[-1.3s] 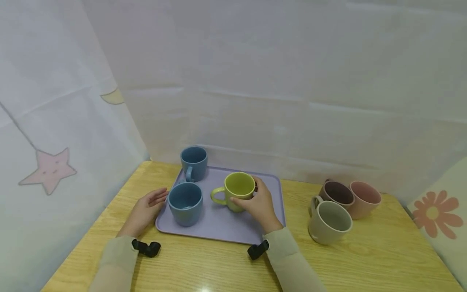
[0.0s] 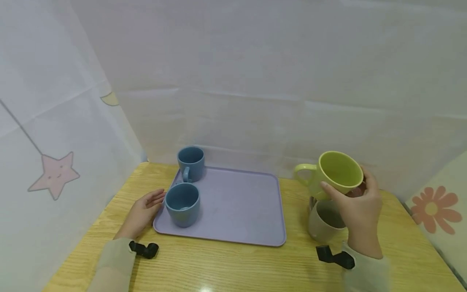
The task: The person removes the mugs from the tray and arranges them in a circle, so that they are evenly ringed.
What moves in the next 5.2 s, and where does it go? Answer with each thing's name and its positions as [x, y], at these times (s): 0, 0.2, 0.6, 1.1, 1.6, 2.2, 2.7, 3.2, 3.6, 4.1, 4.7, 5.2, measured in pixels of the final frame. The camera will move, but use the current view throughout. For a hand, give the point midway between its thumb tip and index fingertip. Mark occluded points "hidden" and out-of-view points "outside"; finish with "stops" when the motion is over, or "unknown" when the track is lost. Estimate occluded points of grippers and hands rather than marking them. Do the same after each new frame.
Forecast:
yellow-green mug: [336, 174] [354, 175] [390, 183] [404, 196] [393, 208] [390, 215] stops
right hand: [332, 174] [351, 175] [391, 181] [404, 193] [394, 204] [390, 211] [391, 215] [396, 214] [393, 212] [408, 194] [339, 175] [279, 185]

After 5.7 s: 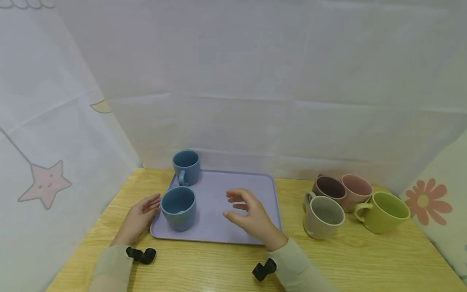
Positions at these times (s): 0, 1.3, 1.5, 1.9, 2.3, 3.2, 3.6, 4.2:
blue mug: [179, 208] [179, 207] [179, 207] [180, 207] [185, 210] [224, 214] [264, 211] [329, 214]
right hand: [219, 203] [174, 203] [175, 203] [175, 204] [180, 205] [220, 209] [261, 208] [331, 214]

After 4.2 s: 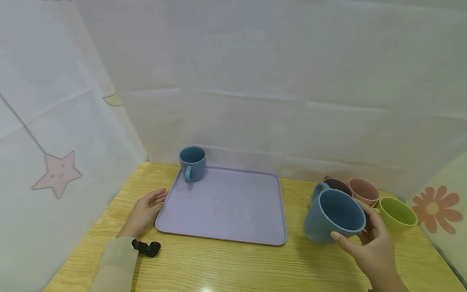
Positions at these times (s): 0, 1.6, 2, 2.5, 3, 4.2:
blue mug: [335, 217] [366, 250] stops
right hand: [337, 217] [368, 244] [366, 244] [366, 246] [364, 247] [250, 179]

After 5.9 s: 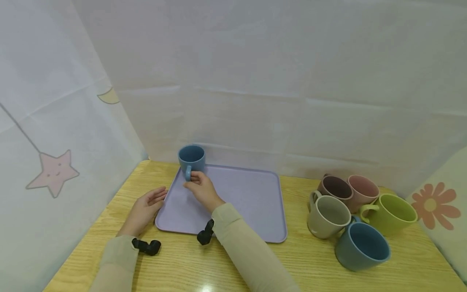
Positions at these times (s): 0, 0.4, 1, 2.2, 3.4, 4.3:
blue mug: [192, 161] [189, 166] [192, 170] [216, 184] [315, 174] hidden
right hand: [180, 178] [184, 179] [187, 182] [215, 193] [325, 196] unknown

